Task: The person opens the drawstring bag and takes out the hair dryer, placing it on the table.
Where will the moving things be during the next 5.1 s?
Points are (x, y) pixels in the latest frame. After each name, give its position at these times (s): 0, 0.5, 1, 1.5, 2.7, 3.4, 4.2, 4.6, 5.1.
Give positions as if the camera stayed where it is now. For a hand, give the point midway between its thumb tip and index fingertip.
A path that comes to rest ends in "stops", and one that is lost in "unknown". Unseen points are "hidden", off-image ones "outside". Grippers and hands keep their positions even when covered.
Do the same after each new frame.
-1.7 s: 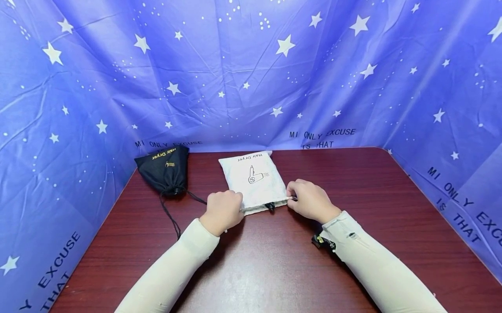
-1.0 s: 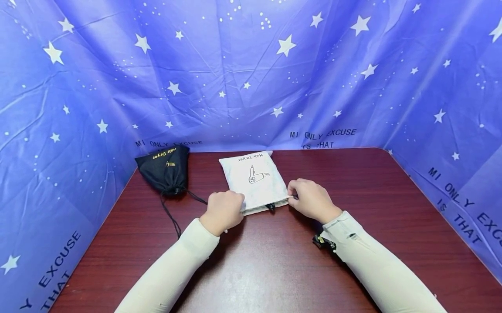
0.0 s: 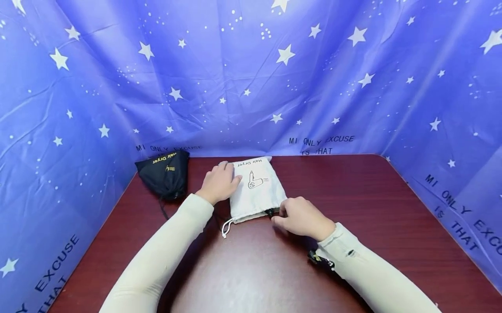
dark teal hair dryer: (271, 212) (272, 210) (273, 209) (272, 205) (274, 205) (278, 204) (279, 202) stops
left hand: (243, 171) (239, 163) (239, 163) (240, 167) (242, 173) (236, 169) (227, 168) (226, 170) (224, 171)
right hand: (285, 221) (280, 219) (279, 216) (277, 213) (280, 212) (285, 210) (283, 209) (284, 208) (286, 207)

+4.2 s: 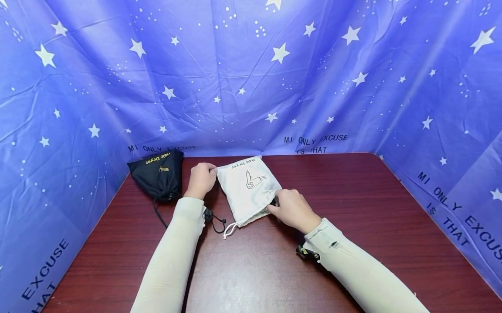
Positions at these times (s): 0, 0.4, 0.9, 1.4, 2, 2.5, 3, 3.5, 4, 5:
right hand: (279, 209) (280, 208) (282, 206) (283, 205) (284, 206) (285, 205) (287, 206) (291, 209) (294, 211) (299, 214)

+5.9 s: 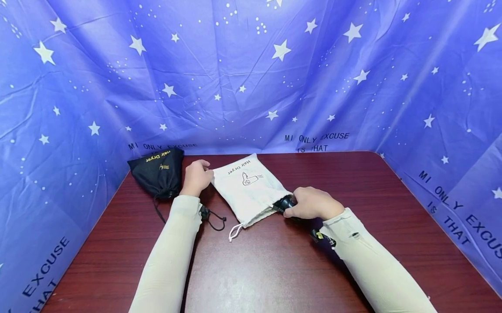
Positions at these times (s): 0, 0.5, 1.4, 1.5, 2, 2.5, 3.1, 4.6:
right hand: (299, 214) (295, 210) (298, 208) (299, 208) (302, 209) (304, 210) (306, 211) (312, 213)

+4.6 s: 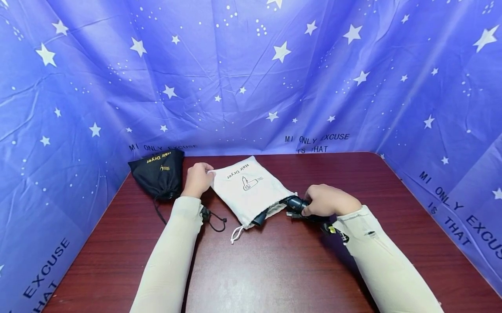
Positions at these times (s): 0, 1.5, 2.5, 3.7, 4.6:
dark teal hair dryer: (290, 205) (288, 204) (282, 206) (278, 207) (276, 211)

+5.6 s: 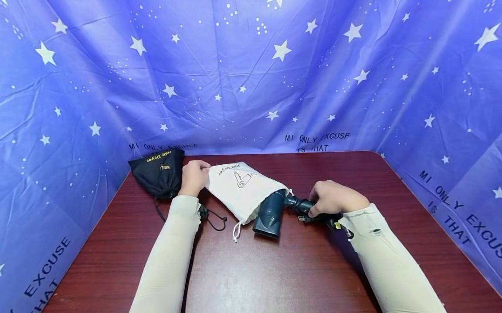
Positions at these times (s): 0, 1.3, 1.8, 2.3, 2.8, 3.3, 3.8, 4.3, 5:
dark teal hair dryer: (277, 210) (277, 211) (278, 211) (279, 212) (279, 212) (279, 212) (281, 213) (284, 214) (287, 215)
right hand: (318, 213) (304, 211) (306, 211) (307, 212) (305, 211) (307, 212) (310, 214) (312, 216) (318, 218)

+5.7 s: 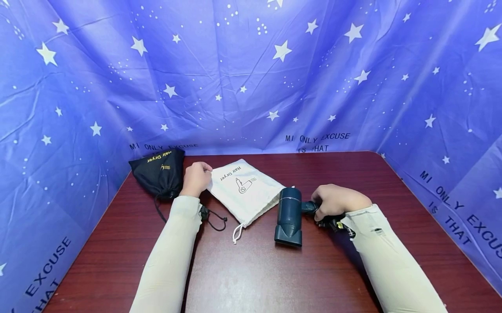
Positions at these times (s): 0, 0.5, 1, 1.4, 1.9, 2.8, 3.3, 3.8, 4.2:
dark teal hair dryer: (293, 212) (296, 211) (298, 209) (299, 208) (300, 202) (314, 187) (325, 178) (332, 174) (340, 171)
left hand: (216, 171) (215, 171) (215, 171) (218, 173) (233, 178) (246, 184) (248, 188) stops
right hand: (324, 217) (326, 216) (327, 215) (327, 214) (329, 210) (340, 198) (350, 191) (356, 185) (363, 183)

